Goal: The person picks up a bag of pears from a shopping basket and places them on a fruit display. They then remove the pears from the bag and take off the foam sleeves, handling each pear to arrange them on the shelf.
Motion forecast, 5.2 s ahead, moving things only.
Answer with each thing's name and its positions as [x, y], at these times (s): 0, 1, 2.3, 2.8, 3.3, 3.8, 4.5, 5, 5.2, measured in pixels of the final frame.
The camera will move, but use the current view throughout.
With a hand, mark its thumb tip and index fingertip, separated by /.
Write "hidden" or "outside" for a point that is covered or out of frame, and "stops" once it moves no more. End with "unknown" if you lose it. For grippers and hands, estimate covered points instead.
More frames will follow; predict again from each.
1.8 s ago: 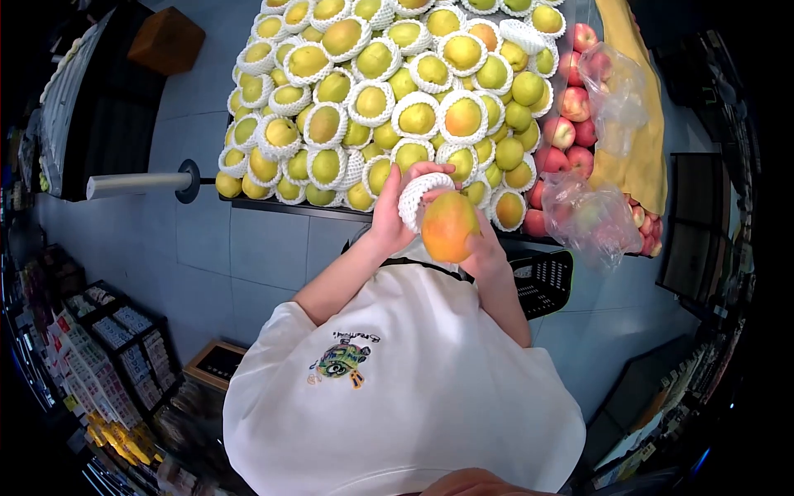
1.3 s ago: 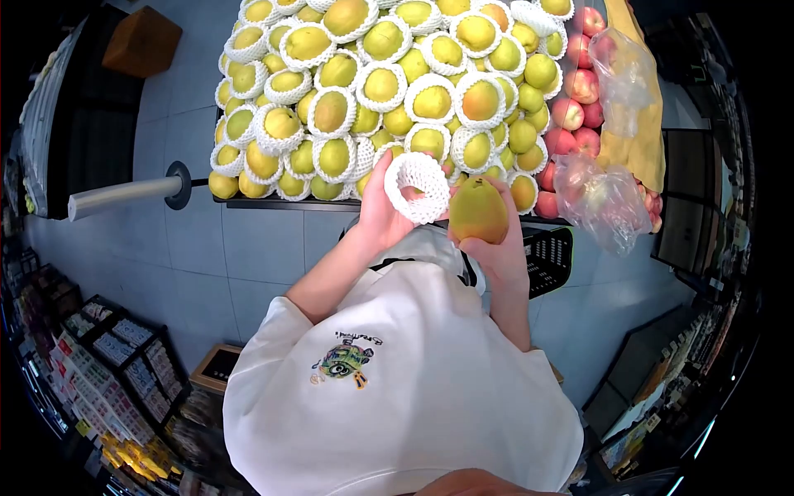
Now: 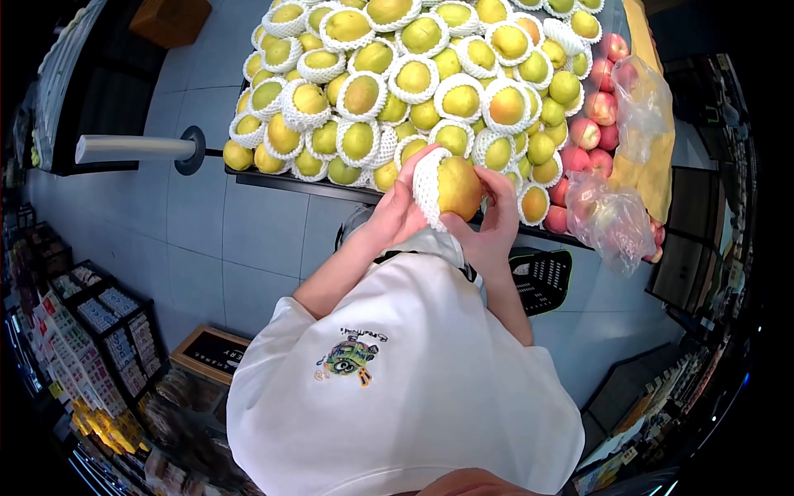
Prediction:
orange-blushed pear: [457, 188] [417, 186] [403, 133] stops
white foam net sleeve: [431, 188] [415, 182] [405, 129] stops
clear plastic bag: [609, 219] [609, 219] [609, 219] [609, 219] [609, 219] [609, 219] [603, 206] [587, 205] [590, 204]
left hand: [391, 170]/[441, 150] [379, 149]/[423, 142] [420, 158]/[382, 116] [418, 145]/[379, 112] [421, 154]/[386, 123] [620, 275]/[633, 259] [614, 221]/[618, 211] [610, 221]/[618, 218] [614, 222]/[626, 222]
right hand: [436, 216]/[468, 171] [467, 177]/[477, 147] [410, 134]/[426, 112] [448, 130]/[456, 113] [547, 229]/[554, 222] [596, 246]/[618, 240] [614, 244]/[619, 240] [602, 228]/[613, 219] [606, 227]/[615, 223]

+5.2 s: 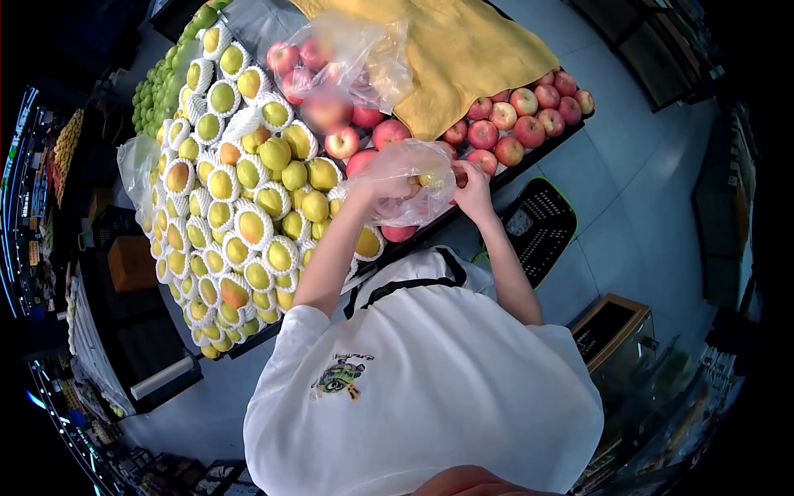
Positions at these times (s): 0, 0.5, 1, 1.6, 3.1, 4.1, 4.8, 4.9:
clear plastic bag: [407, 182] [420, 176] [436, 170] [416, 177] stops
yellow-green pear: [429, 177] [401, 186] [332, 249] [303, 284] [266, 326] [225, 307] [220, 302] [223, 300]
white foam net sleeve: [242, 123] [242, 123] [242, 123] [242, 123] [257, 294] [252, 302] stops
left hand: [423, 181]/[439, 163] [411, 214]/[394, 163] [331, 265]/[338, 228] [309, 289]/[308, 258] [209, 310]/[222, 283] [207, 313]/[215, 290] stops
right hand: [449, 178]/[452, 164] [460, 159]/[469, 160] [489, 162]/[497, 136] [314, 307]/[288, 275] [250, 312]/[252, 309] [226, 292]/[216, 303] [226, 319]/[224, 278] [229, 315]/[225, 275]

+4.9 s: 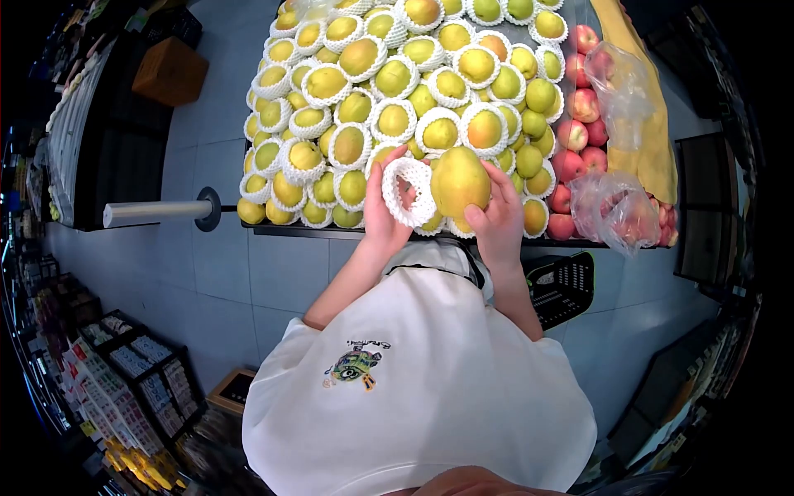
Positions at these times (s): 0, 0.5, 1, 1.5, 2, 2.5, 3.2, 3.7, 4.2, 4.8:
yellow-green pear: [460, 184] [423, 198] [423, 205] [409, 209] [435, 209] [435, 213] [444, 213] [453, 227] [448, 240] [513, 227]
white foam net sleeve: [408, 191] [404, 198] [409, 204] [406, 206] [435, 200] [435, 204] [439, 209] [453, 222] [447, 230] [510, 217]
left hand: [373, 164]/[406, 147] [370, 171]/[409, 153] [374, 177]/[411, 161] [368, 187]/[395, 166] [397, 184]/[412, 178] [404, 190]/[405, 187] [418, 205]/[424, 177] [446, 227]/[442, 195] [453, 253]/[427, 202] [516, 243]/[487, 207]
right hand: [459, 207]/[481, 159] [422, 227]/[441, 176] [415, 226]/[430, 186] [440, 212]/[451, 171] [430, 234]/[446, 179] [431, 232]/[446, 188] [471, 242]/[493, 195] [481, 227]/[480, 230] [475, 235]/[470, 223] [505, 250]/[523, 214]

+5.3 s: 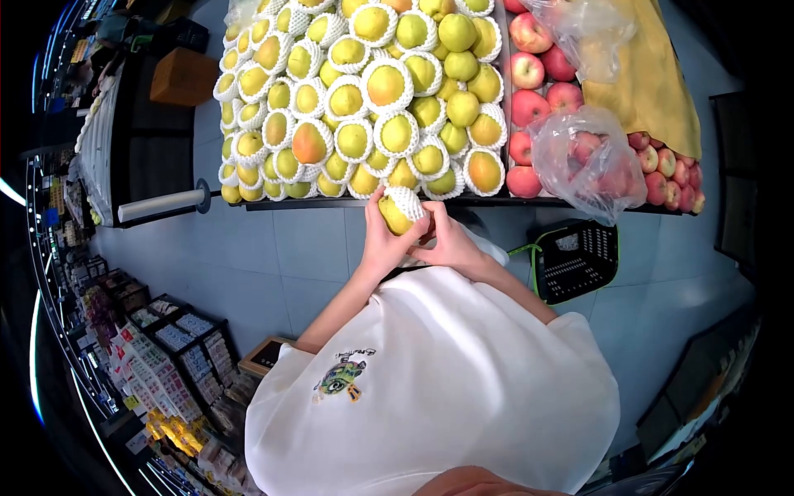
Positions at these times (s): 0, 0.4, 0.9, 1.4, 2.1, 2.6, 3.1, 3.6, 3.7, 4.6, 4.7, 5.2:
yellow-green pear: [397, 212] [430, 203] [444, 194] [360, 168] outside outside outside outside outside outside stops
white foam net sleeve: [406, 205] [441, 199] [453, 187] [369, 162] outside outside outside outside outside outside stops
left hand: [420, 220]/[381, 190] [450, 221]/[416, 177] [461, 221]/[430, 170] [375, 189]/[346, 143] outside outside outside outside outside [430, 9]/outside [402, 66]/[376, 39] [352, 176]/[333, 163]
right hand: [405, 252]/[420, 209] [455, 197]/[446, 184] [451, 188]/[452, 172] [399, 158]/[397, 146] [390, 196]/[405, 182] [414, 188]/[420, 176] [455, 189]/[453, 182] [452, 176]/[449, 170] [452, 175]/[450, 168] [486, 180]/[483, 174] [483, 180]/[480, 174] [439, 151]/[436, 144]

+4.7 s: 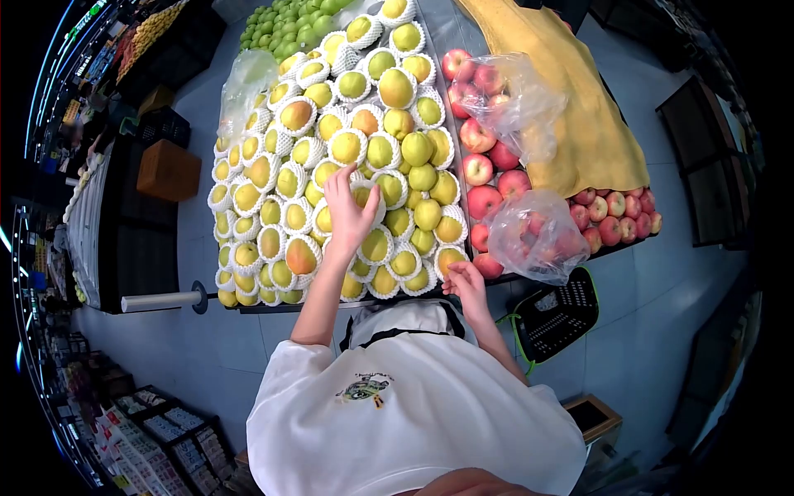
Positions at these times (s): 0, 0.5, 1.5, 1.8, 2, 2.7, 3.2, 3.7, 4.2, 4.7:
yellow pear: [246, 253] [246, 253] [246, 253] [246, 253] [245, 254] [243, 282] [250, 284] [262, 285] [253, 287] [250, 291]
white foam net sleeve: [244, 258] [244, 258] [244, 258] [244, 258] [246, 260] [240, 278] [246, 281] [256, 277] [247, 283] [244, 285]
left hand: [375, 188]/[353, 167] [342, 284]/[325, 274] [314, 265]/[283, 244] [258, 274]/[227, 251] [256, 268]/[228, 241] [246, 309]/[214, 265] [230, 284]/[235, 270] [252, 280]/[254, 269] [237, 279]/[247, 263] [230, 277]/[244, 268]
right hand: [451, 272]/[448, 267] [411, 255]/[408, 249] [353, 255]/[357, 233] [354, 255]/[356, 231] [354, 254]/[356, 231] [238, 290]/[250, 260] [243, 287]/[255, 267] [243, 297]/[258, 266] [256, 304]/[246, 273] [251, 311]/[234, 282]

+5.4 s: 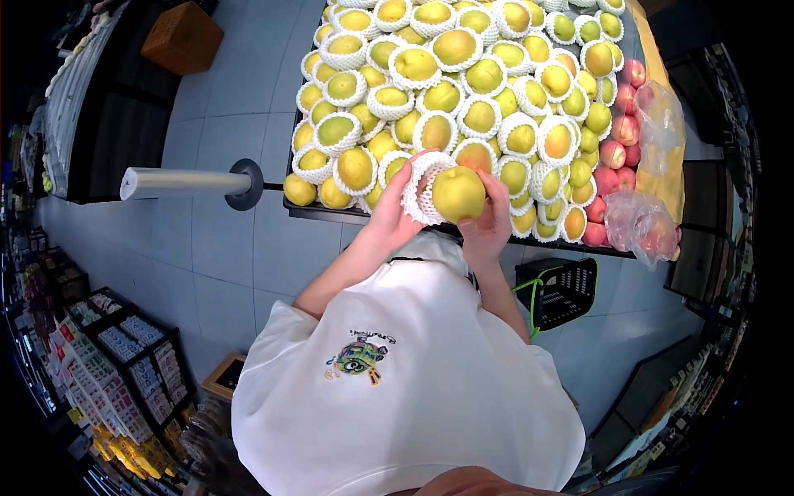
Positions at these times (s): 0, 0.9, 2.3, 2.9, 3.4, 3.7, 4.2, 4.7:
yellow pear: [458, 195] [470, 179] [414, 179] [419, 191] [398, 176] [382, 142] stops
white foam net sleeve: [427, 187] [417, 178] [414, 179] [419, 189] [402, 173] [387, 140] [387, 138] [384, 145]
left hand: [406, 163]/[432, 153] [385, 154]/[414, 138] [385, 148]/[421, 143] [382, 182]/[382, 161] [411, 199]/[379, 142] [391, 167]/[369, 111] [392, 168]/[380, 114] [406, 117]/[382, 80]
right hand: [452, 220]/[479, 175] [504, 173]/[463, 163] [429, 194]/[465, 161] [425, 197]/[423, 173] [398, 186]/[412, 172] [444, 186]/[449, 162] [491, 192]/[496, 177] [483, 192]/[491, 177]

